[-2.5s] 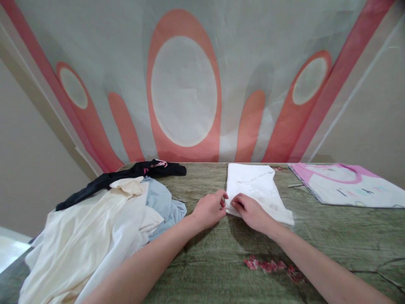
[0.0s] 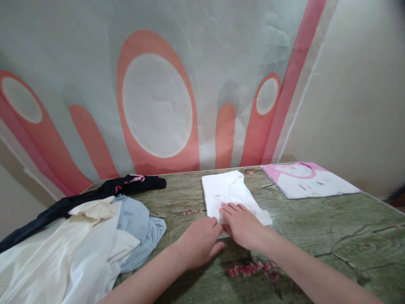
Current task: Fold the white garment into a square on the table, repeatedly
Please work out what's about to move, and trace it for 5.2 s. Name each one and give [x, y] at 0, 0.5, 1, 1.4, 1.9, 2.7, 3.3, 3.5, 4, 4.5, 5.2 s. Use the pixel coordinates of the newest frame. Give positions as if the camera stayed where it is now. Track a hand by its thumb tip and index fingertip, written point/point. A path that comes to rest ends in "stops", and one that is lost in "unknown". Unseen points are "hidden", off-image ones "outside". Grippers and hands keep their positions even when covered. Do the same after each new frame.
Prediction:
white T-shirt: [232, 198] [230, 207] [230, 208] [230, 205] [230, 203] [231, 199] [232, 198] [229, 197] [223, 198] [224, 190] [223, 185]
left hand: [223, 244]/[220, 236] [213, 222]/[216, 205] [216, 224]/[218, 209] [230, 241]/[225, 218] [209, 216]/[209, 203] [247, 274]/[245, 244] [197, 201]/[195, 193] [196, 199]/[192, 190] [192, 193]/[185, 182] [197, 180]/[191, 173] [202, 166]/[198, 165]
right hand: [224, 224]/[220, 212] [242, 217]/[248, 222] unknown

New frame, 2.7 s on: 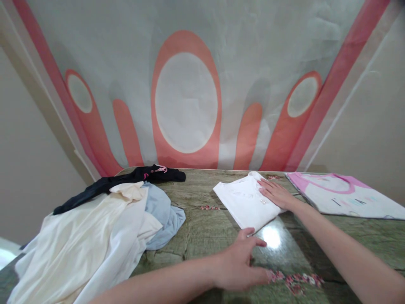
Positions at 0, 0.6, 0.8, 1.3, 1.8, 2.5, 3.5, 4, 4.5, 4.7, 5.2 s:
white T-shirt: [249, 201] [250, 200] [247, 199] [241, 199] [242, 190] [242, 186] [259, 218] [251, 213] [252, 212] [258, 212] [254, 224]
left hand: [270, 276]/[268, 248] [216, 196]/[215, 189] [216, 194]/[211, 186] [211, 189]/[205, 177] [216, 177]/[209, 169] [223, 163]/[219, 162] [234, 254]/[239, 245] [295, 272]/[286, 236] [242, 224]/[243, 219] [229, 206]/[232, 207] [230, 191]/[232, 188]
right hand: [261, 190]/[259, 182] [261, 188]/[258, 180] [259, 189]/[258, 181] [257, 183]/[263, 176] [258, 178]/[263, 173] [257, 169]/[256, 167] [342, 276]/[316, 274] [252, 176]/[251, 172] [280, 203]/[286, 206] [291, 226]/[299, 233] [251, 246]/[257, 258]

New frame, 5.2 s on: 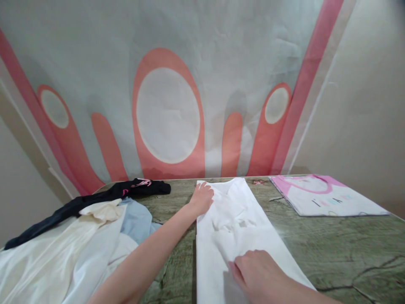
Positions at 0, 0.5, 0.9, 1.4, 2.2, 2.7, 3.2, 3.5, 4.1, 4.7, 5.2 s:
white T-shirt: [237, 236] [237, 238] [240, 236] [231, 230] [222, 232] [223, 234] stops
left hand: [214, 202]/[216, 199] [234, 247]/[236, 233] [232, 249]/[234, 241] [241, 230]/[240, 212] [239, 192]/[234, 187] [237, 186]/[237, 187] [231, 186]/[231, 187] [232, 185]/[232, 187] [230, 185]/[230, 186] stops
right hand: [232, 263]/[241, 276] [252, 261]/[240, 252] [253, 194]/[251, 194] [247, 185]/[236, 177] [254, 189]/[245, 183] [256, 191]/[243, 181] [248, 185]/[244, 181] [249, 179]/[246, 175] [246, 182]/[244, 179] [247, 185]/[242, 181] [249, 186]/[242, 178]

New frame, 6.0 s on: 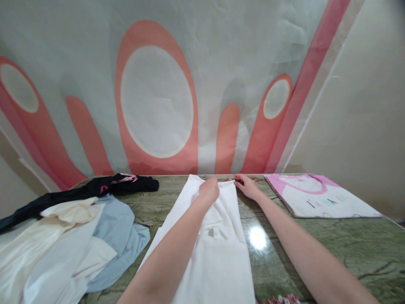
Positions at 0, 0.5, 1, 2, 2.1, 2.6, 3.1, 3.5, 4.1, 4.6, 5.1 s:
white T-shirt: [212, 238] [212, 238] [212, 238] [210, 238] [210, 239] [205, 240] [199, 237] stops
left hand: [214, 187]/[216, 183] [228, 192]/[230, 190] [233, 199]/[233, 190] [221, 200]/[215, 190] [223, 209]/[213, 198] [204, 205]/[200, 210] [149, 188]/[147, 191] [192, 196]/[190, 193] [205, 198]/[204, 198] [198, 209]/[201, 197] [198, 207]/[207, 192]
right hand: [236, 182]/[233, 176] [234, 183]/[234, 178] [239, 182]/[238, 180] [232, 187]/[229, 187] [232, 187]/[230, 187] [232, 187]/[230, 187] [232, 187]/[230, 188] [236, 184]/[232, 182] [238, 186]/[231, 177] [237, 184]/[231, 176] [232, 187]/[229, 186]

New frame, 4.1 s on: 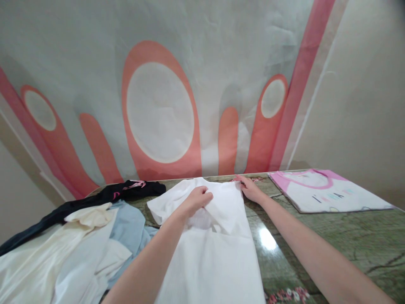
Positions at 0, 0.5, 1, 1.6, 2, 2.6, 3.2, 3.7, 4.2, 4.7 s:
white T-shirt: [210, 236] [210, 236] [209, 236] [207, 234] [207, 234] [204, 239] [205, 244] [212, 243] [219, 234] [219, 234]
left hand: [210, 198]/[209, 198] [205, 209]/[207, 197] [204, 207]/[212, 192] [245, 233]/[247, 221] [238, 248]/[242, 237] [242, 266]/[239, 238] [254, 303]/[244, 252] [200, 228]/[203, 214] [209, 225]/[216, 219] [205, 221]/[212, 222]
right hand: [242, 185]/[235, 176] [241, 184]/[235, 176] [236, 186]/[233, 186] [230, 191]/[227, 183] [232, 191]/[231, 181] [246, 234]/[237, 228] [253, 260]/[239, 232] [250, 235]/[240, 213] [249, 183]/[242, 178] [242, 186]/[237, 179]

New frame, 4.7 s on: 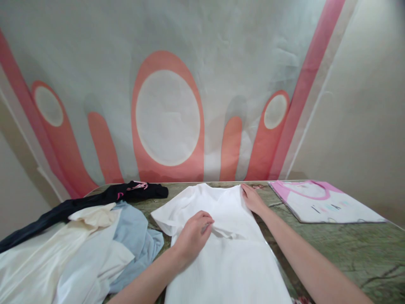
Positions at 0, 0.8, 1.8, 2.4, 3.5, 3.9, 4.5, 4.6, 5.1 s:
white T-shirt: [221, 240] [218, 241] [221, 246] [223, 246] [224, 251] [225, 252] [226, 251] [226, 249] [225, 243]
left hand: [211, 225]/[218, 227] [197, 220]/[196, 211] [200, 191]/[201, 195] [205, 235]/[205, 218] [184, 301]/[197, 293] [197, 260]/[199, 257] [194, 233]/[202, 222] [193, 232]/[201, 222] [198, 190]/[202, 186]
right hand: [244, 193]/[239, 185] [235, 196]/[233, 189] [212, 206]/[207, 206] [219, 213]/[216, 201] [221, 209]/[217, 203] [221, 204]/[219, 200] [226, 211]/[223, 201] [228, 211]/[225, 203] [223, 202]/[222, 201]

